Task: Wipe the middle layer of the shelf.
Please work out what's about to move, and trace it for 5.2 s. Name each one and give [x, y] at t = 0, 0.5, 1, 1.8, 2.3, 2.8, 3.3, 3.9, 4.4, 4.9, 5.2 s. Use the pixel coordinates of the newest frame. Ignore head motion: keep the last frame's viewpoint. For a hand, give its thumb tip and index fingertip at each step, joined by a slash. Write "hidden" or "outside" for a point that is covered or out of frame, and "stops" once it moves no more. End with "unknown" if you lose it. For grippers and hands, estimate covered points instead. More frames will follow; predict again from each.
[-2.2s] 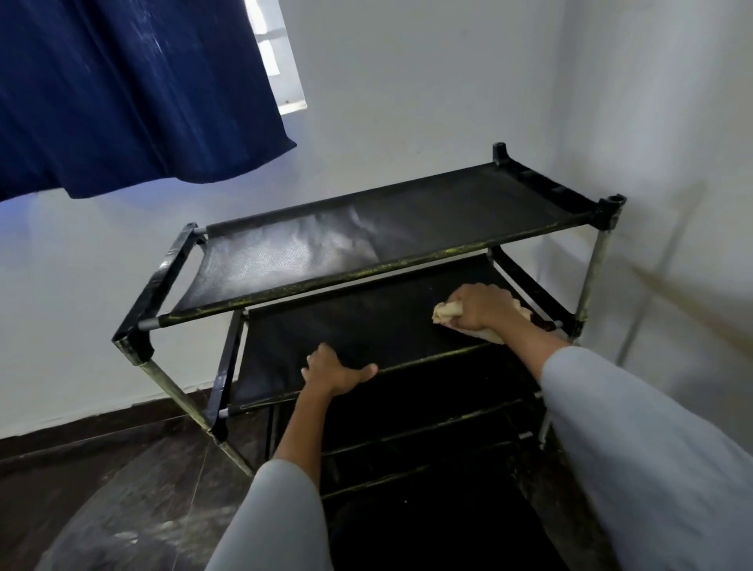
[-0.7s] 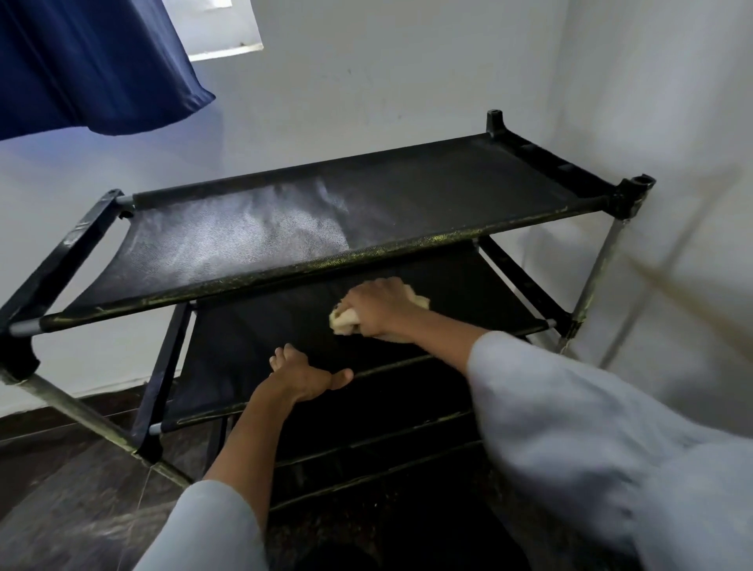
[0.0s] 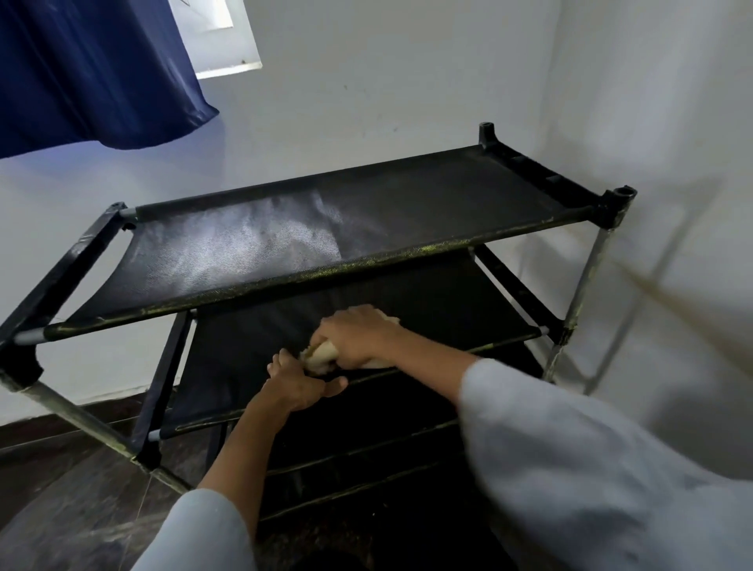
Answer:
crumpled pale yellow cleaning cloth: [341, 351] [470, 306] [478, 296] [483, 288] [495, 298] [421, 317] [510, 312] [507, 376] [452, 432] [341, 421] [282, 450]
left hand: [346, 381]/[280, 350] [433, 356]/[351, 326] [427, 362]/[345, 329] [427, 361]/[345, 332] [428, 362]/[348, 333] [428, 363]/[347, 334] [430, 358]/[346, 330] [322, 419]/[269, 378] [252, 553]/[224, 513] [265, 466]/[231, 445] [264, 471]/[234, 434]
right hand: [329, 362]/[308, 348] [445, 317]/[435, 294] [445, 294]/[456, 283] [457, 286]/[465, 275] [467, 293]/[482, 283] [418, 330]/[393, 322] [488, 325]/[480, 312] [487, 394]/[468, 375] [429, 455]/[411, 428] [325, 431]/[315, 416] [284, 457]/[260, 455]

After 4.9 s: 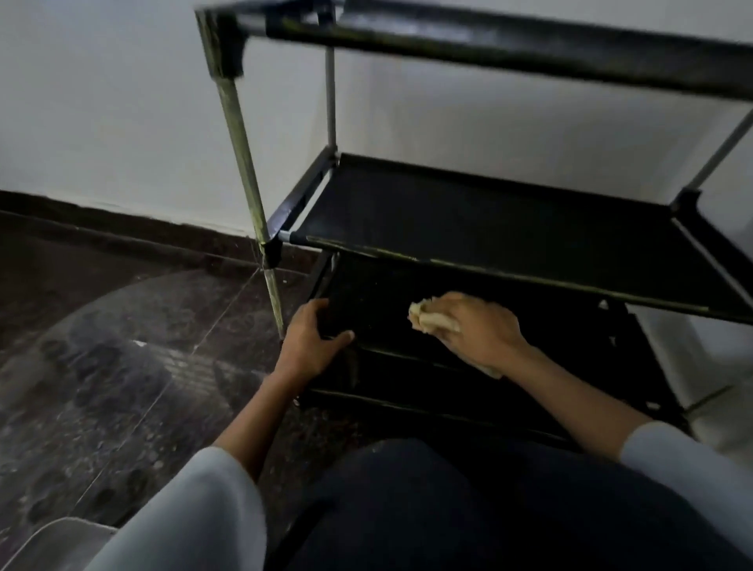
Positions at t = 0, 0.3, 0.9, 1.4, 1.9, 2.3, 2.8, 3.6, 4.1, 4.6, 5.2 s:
crumpled pale yellow cleaning cloth: [447, 326] [370, 329] [360, 318] [396, 330] [467, 358] [406, 323] [377, 277] [385, 280] [400, 328] [382, 312] [483, 301]
left hand: [354, 332]/[325, 299] [343, 341]/[326, 294] [340, 348]/[325, 292] [344, 347]/[331, 292] [347, 348]/[335, 290] [346, 349]/[333, 292] [343, 346]/[331, 292] [343, 344]/[321, 278] [343, 346]/[318, 279] [343, 344]/[325, 281] [433, 343]/[404, 290]
right hand: [428, 327]/[420, 310] [370, 336]/[347, 323] [355, 326]/[338, 313] [370, 331]/[365, 322] [431, 363]/[416, 353] [359, 323]/[365, 309] [352, 277]/[352, 269] [352, 260]/[364, 244] [386, 338]/[371, 325] [378, 316]/[362, 309] [461, 288]/[467, 273]

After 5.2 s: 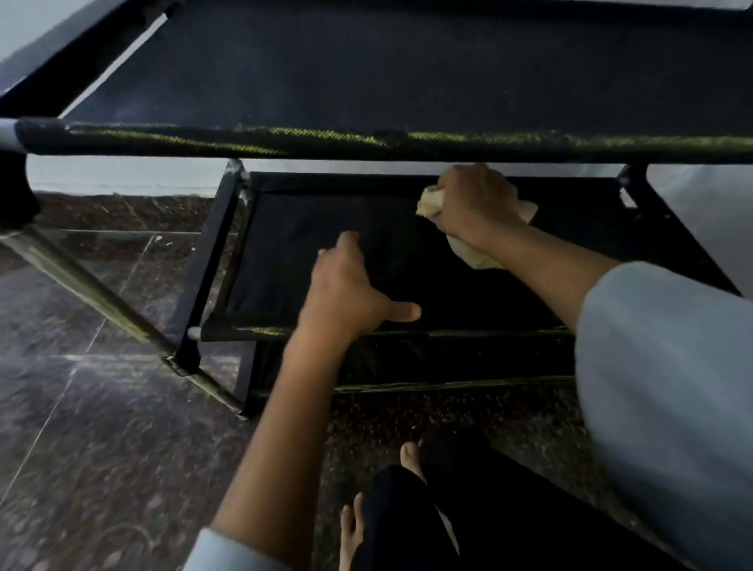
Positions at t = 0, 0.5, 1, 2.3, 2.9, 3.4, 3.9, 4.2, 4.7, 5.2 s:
crumpled pale yellow cleaning cloth: [473, 226] [516, 285] [382, 286] [578, 231] [384, 229] [535, 262] [485, 297] [539, 256] [504, 277] [500, 252]
left hand: [419, 307]/[358, 232] [425, 308]/[299, 229] [433, 321]/[286, 227] [429, 313]/[320, 240] [428, 313]/[320, 240] [428, 312]/[319, 241] [436, 335]/[321, 242] stops
right hand: [440, 213]/[444, 189] [476, 284]/[469, 282] [376, 296]/[346, 284] [538, 208]/[562, 199] [350, 224]/[349, 197] [503, 234]/[507, 219] [478, 299]/[433, 289] [488, 244]/[482, 224] [468, 271]/[450, 242] [443, 241]/[483, 220]

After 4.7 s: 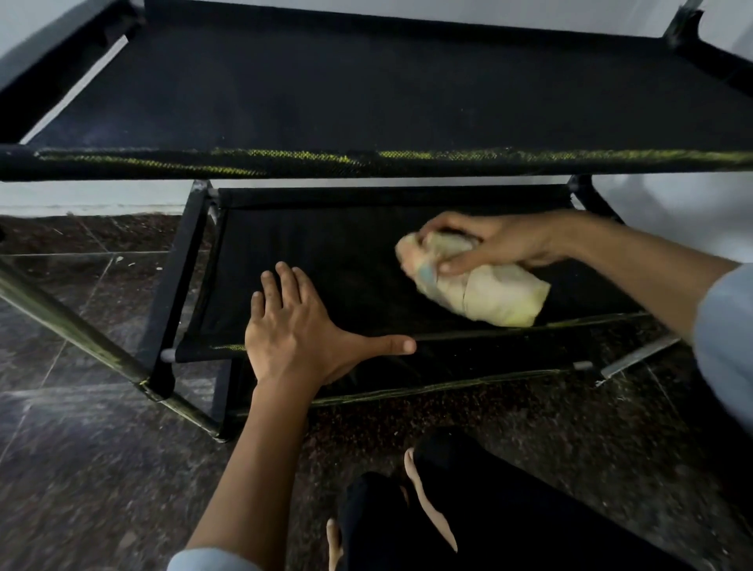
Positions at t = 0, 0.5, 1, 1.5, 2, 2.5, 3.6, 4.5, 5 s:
crumpled pale yellow cleaning cloth: [473, 283] [468, 259] [459, 302] [343, 270] [557, 272] [435, 290] [500, 272] [632, 295] [645, 279]
left hand: [417, 343]/[297, 258] [417, 342]/[295, 258] [415, 346]/[295, 257] [420, 346]/[282, 246] [421, 346]/[290, 244] [427, 340]/[308, 258] [554, 341]/[438, 239] [539, 334]/[452, 243] [539, 332]/[459, 238]
right hand: [439, 279]/[421, 252] [414, 251]/[451, 229] [435, 299]/[415, 285] [302, 260]/[298, 237] [519, 257]/[517, 239] [429, 297]/[420, 260] [474, 307]/[489, 258] [618, 301]/[597, 271] [632, 289]/[616, 277]

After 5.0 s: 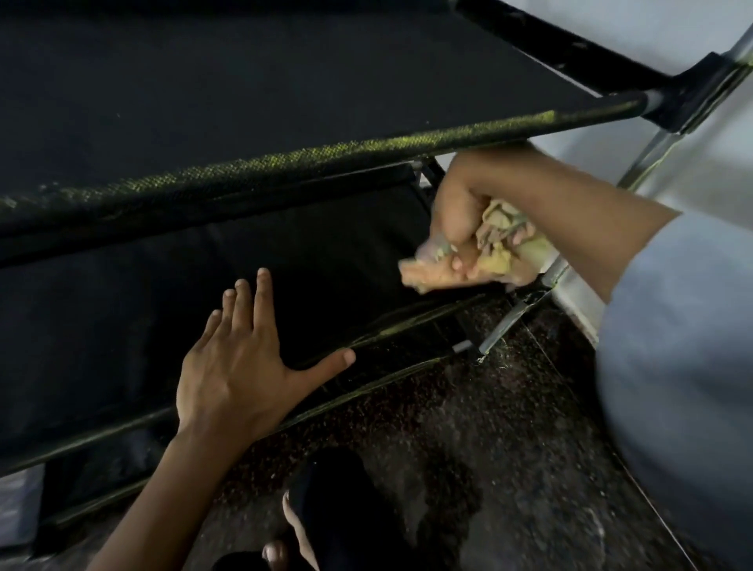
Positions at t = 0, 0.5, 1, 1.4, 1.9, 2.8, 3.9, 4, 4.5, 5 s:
crumpled pale yellow cleaning cloth: [480, 254] [423, 248] [330, 303] [440, 261] [271, 325] [160, 412] [119, 439] [138, 446] [117, 413] [268, 391]
left hand: [354, 350]/[260, 255] [355, 348]/[255, 257] [355, 363]/[224, 246] [357, 358]/[218, 246] [309, 368]/[135, 255] [97, 499]/[42, 478] [62, 507]/outside [67, 508]/outside [79, 508]/outside [83, 509]/outside
right hand: [466, 269]/[459, 255] [409, 264]/[394, 229] [251, 313]/[255, 299] [425, 270]/[413, 242] [267, 334]/[233, 297] [129, 438]/[140, 396] [84, 480]/[80, 469] [116, 475]/[92, 472] [69, 452]/[87, 445] [246, 411]/[222, 395]

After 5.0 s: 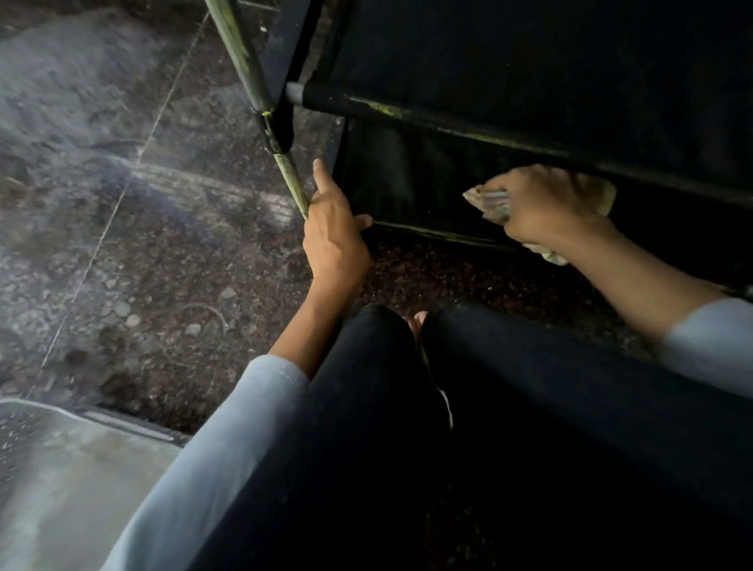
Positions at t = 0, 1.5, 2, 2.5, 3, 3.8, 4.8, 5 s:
crumpled pale yellow cleaning cloth: [535, 212] [559, 207] [624, 233] [593, 218] [727, 251] [742, 282] outside outside
left hand: [356, 219]/[313, 157] [431, 225]/[396, 182] [428, 222]/[394, 189] [531, 252]/[501, 216] [524, 245]/[495, 202] [523, 246]/[495, 206] [561, 260]/[535, 219] [566, 260]/[537, 212]
right hand: [506, 219]/[482, 192] [482, 182]/[485, 171] [593, 240]/[578, 210] [526, 223]/[519, 213] [704, 249]/[709, 228] [750, 299]/[691, 255] outside [742, 296]/[736, 248]

